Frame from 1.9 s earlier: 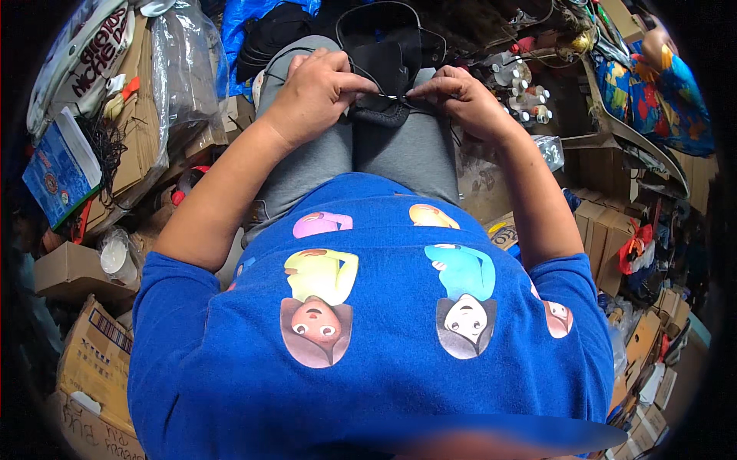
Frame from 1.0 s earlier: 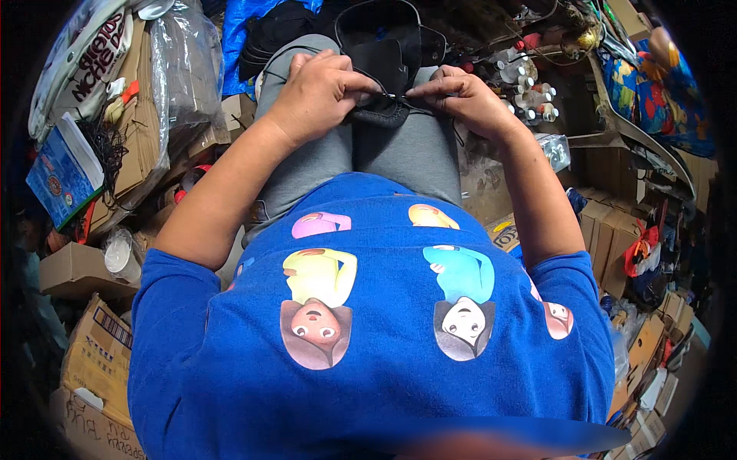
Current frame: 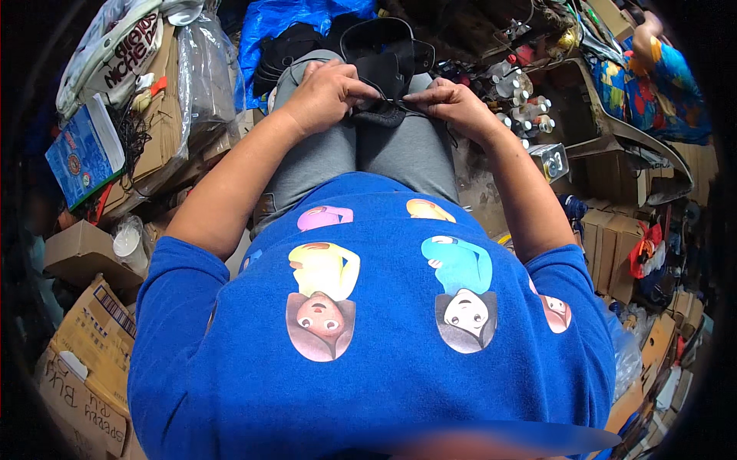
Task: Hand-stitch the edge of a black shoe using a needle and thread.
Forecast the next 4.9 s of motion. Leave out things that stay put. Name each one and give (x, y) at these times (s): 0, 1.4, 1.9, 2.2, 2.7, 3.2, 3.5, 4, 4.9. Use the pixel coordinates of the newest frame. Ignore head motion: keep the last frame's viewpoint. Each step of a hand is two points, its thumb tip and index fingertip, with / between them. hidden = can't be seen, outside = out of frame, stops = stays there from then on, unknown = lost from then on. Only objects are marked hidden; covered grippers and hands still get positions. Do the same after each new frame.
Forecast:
black leather shoe upper: (383, 69) (383, 64) (381, 64) (382, 64) (372, 33) (372, 33) (391, 73) (387, 72) (394, 73)
metal sewing needle: (386, 100) (419, 98) hidden hidden hidden (474, 117) (414, 92) (400, 104) hidden
metal sewing needle: (400, 101) hidden hidden hidden hidden hidden hidden (400, 89) (393, 72)
black stitching thread: (424, 115) (415, 109) (412, 105) (396, 102) (368, 98) (340, 95) (422, 98) (412, 108) hidden
left hand: (355, 100)/(374, 96) (375, 100)/(373, 93) (375, 102)/(378, 96) (353, 100)/(363, 96) (398, 81)/(404, 98) (281, 67)/(283, 53) (393, 88)/(402, 64) (386, 98)/(400, 85) (385, 79)/(395, 53)
right hand: (422, 111)/(406, 98) (426, 115)/(429, 107) (437, 93)/(435, 82) (427, 101)/(423, 100) (437, 35)/(417, 43) (487, 126)/(483, 117) (432, 93)/(422, 84) (419, 111)/(410, 99) (402, 104)/(401, 97)

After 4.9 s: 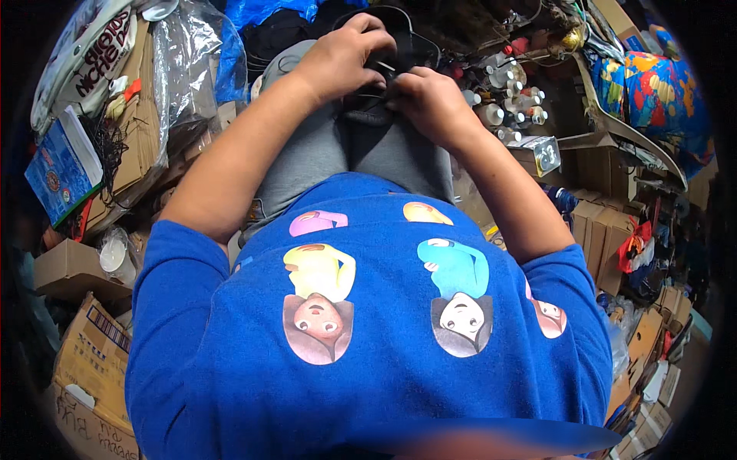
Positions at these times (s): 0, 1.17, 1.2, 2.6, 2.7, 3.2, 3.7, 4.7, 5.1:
black leather shoe upper: (388, 69) (372, 69) (372, 69) (377, 84) (378, 83) (377, 82) (376, 85) (380, 68) (382, 68)
metal sewing needle: hidden hidden hidden (405, 94) (400, 94) (407, 93) (389, 92) (397, 95) (397, 94)
metal sewing needle: (387, 67) hidden hidden (402, 57) (404, 58) hidden hidden (385, 92) (385, 92)
black stitching thread: hidden (361, 82) (363, 82) (416, 109) (417, 109) (419, 109) (410, 104) (422, 109) (422, 110)
left hand: (378, 74)/(389, 47) (287, 31)/(278, 47) (296, 44)/(291, 50) (392, 77)/(395, 56) (395, 77)/(399, 59) (397, 81)/(405, 69) (387, 79)/(402, 62) (361, 95)/(374, 91) (353, 94)/(373, 87)
right hand: (395, 102)/(395, 93) (499, 99)/(482, 93) (500, 92)/(488, 86) (432, 104)/(415, 91) (431, 102)/(416, 90) (435, 105)/(418, 90) (408, 98)/(408, 86) (440, 103)/(408, 93) (429, 101)/(408, 92)

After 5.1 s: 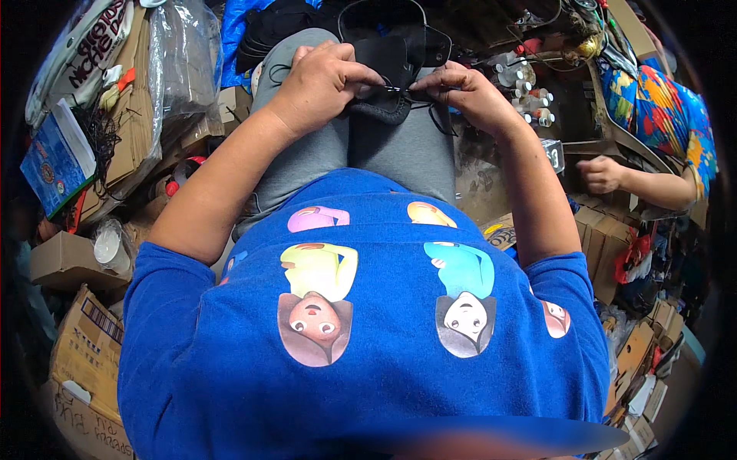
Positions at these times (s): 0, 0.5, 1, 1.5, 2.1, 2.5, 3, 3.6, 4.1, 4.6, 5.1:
black leather shoe upper: (388, 62) (389, 59) (387, 56) (395, 53) (385, 50) (385, 50) (384, 49) (374, 89) (374, 89) (390, 60) (388, 61)
metal sewing needle: (403, 90) (402, 89) (384, 87) (385, 84) hidden hidden hidden hidden hidden hidden (393, 79)
metal sewing needle: (390, 87) (391, 88) (406, 85) (413, 85) hidden hidden hidden hidden hidden (413, 84) (404, 92)
black stitching thread: (428, 108) (429, 107) (414, 102) (411, 99) (419, 107) (419, 105) (397, 86) (422, 85) (355, 80) (418, 90) (415, 100)
left hand: (356, 87)/(378, 81) (369, 87)/(383, 81) (372, 93)/(373, 78) (372, 78)/(370, 71) (370, 85)/(376, 79) (372, 87)/(380, 80) (364, 87)/(375, 81) (381, 66)/(380, 64) (192, 52)/(192, 45) (396, 73)/(405, 45) (382, 87)/(402, 78)
right hand: (436, 98)/(414, 88) (430, 103)/(409, 88) (416, 99)/(407, 81) (426, 90)/(428, 85) (456, 112)/(448, 110) (453, 116)/(458, 110) (428, 88)/(419, 84) (481, 23)/(461, 22) (539, 102)/(534, 92) (434, 86)/(426, 75) (427, 101)/(415, 92)

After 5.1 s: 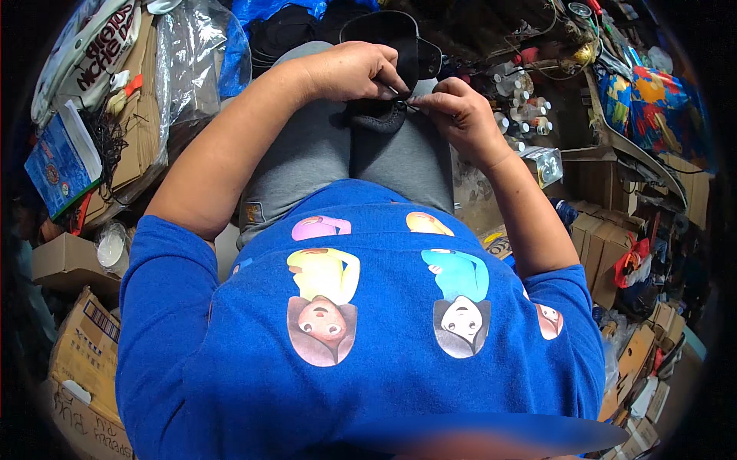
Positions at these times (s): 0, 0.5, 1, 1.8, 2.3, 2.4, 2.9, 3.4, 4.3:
black leather shoe upper: (389, 74) (391, 81) (390, 83) (374, 72) (374, 72) (374, 72) (374, 72) (379, 66) (380, 86)
metal sewing needle: (394, 91) (402, 78) (401, 78) hidden hidden hidden hidden (378, 129) hidden
black stitching thread: (415, 112) hidden hidden (418, 95) (401, 99) (402, 101) (406, 102) (321, 71) (422, 111)
left hand: (383, 99)/(402, 90) (385, 84)/(398, 72) (382, 92)/(399, 80) (324, 43)/(318, 55) (293, 14)/(290, 55) (284, 17)/(281, 55) (315, 86)/(312, 66) (367, 131)/(388, 109) (393, 77)/(395, 53)
right hand: (427, 112)/(415, 104) (416, 108)/(411, 106) (428, 109)/(417, 105) (543, 86)/(519, 75) (439, 120)/(457, 132) (446, 121)/(462, 133) (513, 89)/(490, 84) (417, 113)/(427, 107) (445, 114)/(428, 99)

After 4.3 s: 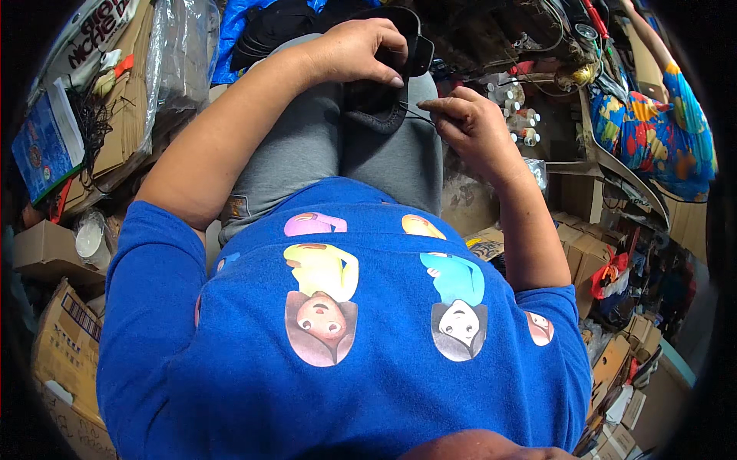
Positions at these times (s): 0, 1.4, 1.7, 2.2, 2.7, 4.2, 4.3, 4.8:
black leather shoe upper: (379, 87) (377, 86) (378, 86) (386, 71) (388, 72) (389, 67) (388, 67) (396, 59)
metal sewing needle: hidden hidden hidden hidden (373, 40) (386, 97) (385, 96) (407, 96)
metal sewing needle: (411, 105) (405, 99) (398, 98) (407, 100) (405, 99) (397, 99) (396, 100) (389, 95)
black stitching thread: (417, 116) (417, 115) (420, 116) (419, 112) (372, 87) (412, 114) (413, 114) (292, 67)
left hand: (391, 78)/(396, 55) (399, 83)/(410, 77) (390, 88)/(410, 75) (388, 90)/(410, 74) (339, 47)/(371, 39) (365, 100)/(379, 94) (362, 102)/(376, 95) (386, 100)/(382, 87)
right hand: (440, 121)/(424, 105) (434, 114)/(416, 99) (429, 109)/(416, 98) (429, 111)/(415, 99) (424, 117)/(417, 100) (416, 115)/(403, 99) (416, 117)/(404, 99) (402, 102)/(407, 99)

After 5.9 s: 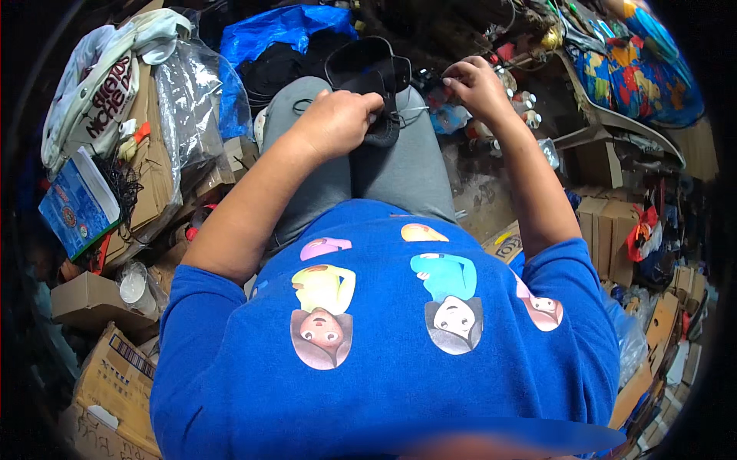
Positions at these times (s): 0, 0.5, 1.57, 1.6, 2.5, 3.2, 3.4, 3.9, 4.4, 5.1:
black leather shoe upper: (371, 83) (364, 91) (364, 91) (364, 88) (376, 89) (372, 96) (362, 92) (355, 99) (355, 99) (361, 112)
metal sewing needle: hidden hidden (424, 95) (413, 96) (387, 115) hidden hidden hidden hidden hidden
black stitching thread: (412, 115) (394, 113) (404, 109) (404, 109) (402, 122) (400, 114) (400, 112) (400, 116) (369, 114) (412, 128)
left hand: (371, 117)/(374, 108) (332, 127)/(343, 122) (340, 101)/(336, 71) (366, 105)/(365, 69) (367, 119)/(388, 107) (370, 108)/(378, 86) (350, 131)/(353, 106) (277, 19)/(293, 62) (214, 80)/(218, 91) (384, 100)/(390, 81)
right hand: (447, 79)/(449, 76) (425, 114)/(418, 110) (444, 102)/(436, 91) (423, 105)/(412, 95) (413, 121)/(398, 116) (393, 115)/(390, 110) (416, 111)/(414, 116) (429, 121)/(445, 128) (469, 109)/(443, 111) (434, 106)/(430, 100)

